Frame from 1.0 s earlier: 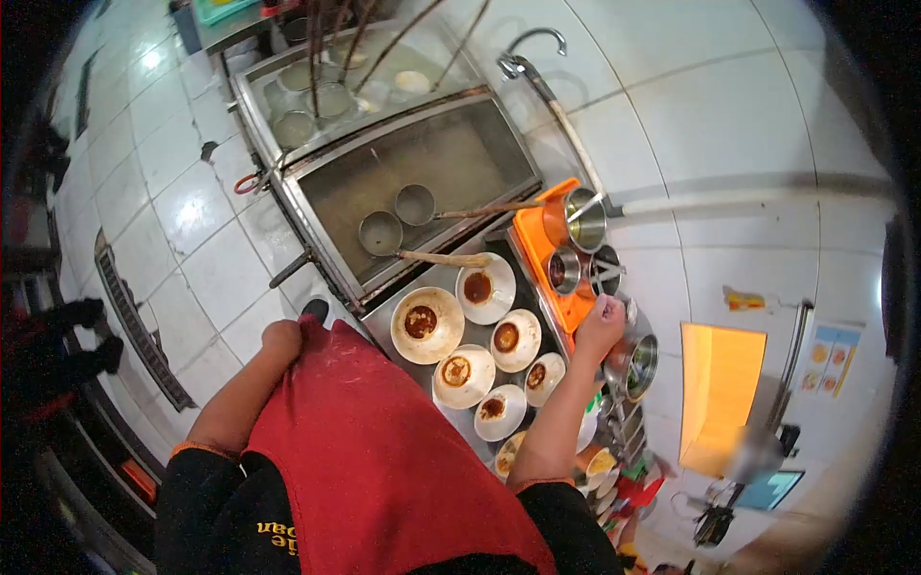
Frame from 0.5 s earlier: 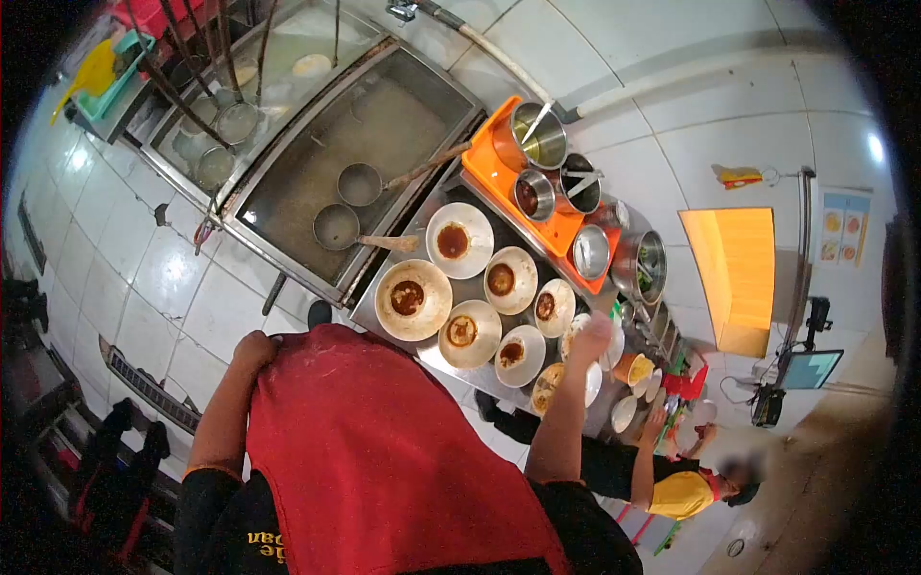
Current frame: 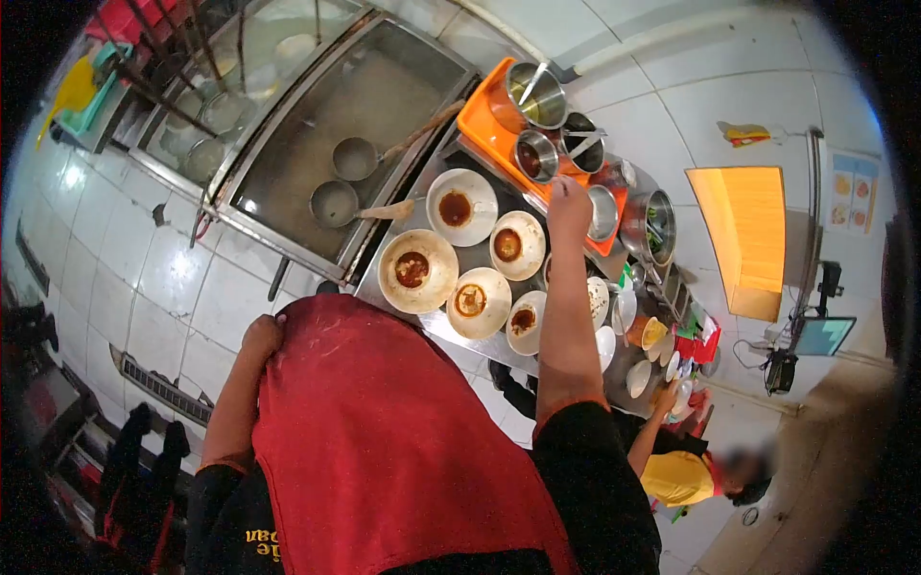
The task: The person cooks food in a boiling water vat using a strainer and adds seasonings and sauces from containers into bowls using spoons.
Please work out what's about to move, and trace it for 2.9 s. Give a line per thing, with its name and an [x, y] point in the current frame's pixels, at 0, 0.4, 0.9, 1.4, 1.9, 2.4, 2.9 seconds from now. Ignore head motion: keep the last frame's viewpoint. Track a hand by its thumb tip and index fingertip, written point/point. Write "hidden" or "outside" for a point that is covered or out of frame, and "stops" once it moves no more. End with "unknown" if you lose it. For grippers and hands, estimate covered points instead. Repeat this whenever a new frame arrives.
small metal spoon: [538, 164] [540, 221] [572, 172] [593, 215] [554, 221] [601, 227] [575, 189]
left hand: [283, 314]/[271, 327] [272, 328]/[266, 343] [279, 319]/[265, 328] [270, 348]/[249, 353] [249, 351]/[243, 347] [256, 337]/[248, 347] [272, 323]/[259, 334]
right hand: [563, 179]/[563, 178] [544, 226]/[545, 224] [584, 190]/[584, 189] [594, 224]/[594, 222] [568, 231]/[567, 229] [609, 251]/[610, 246] [592, 207]/[590, 203]

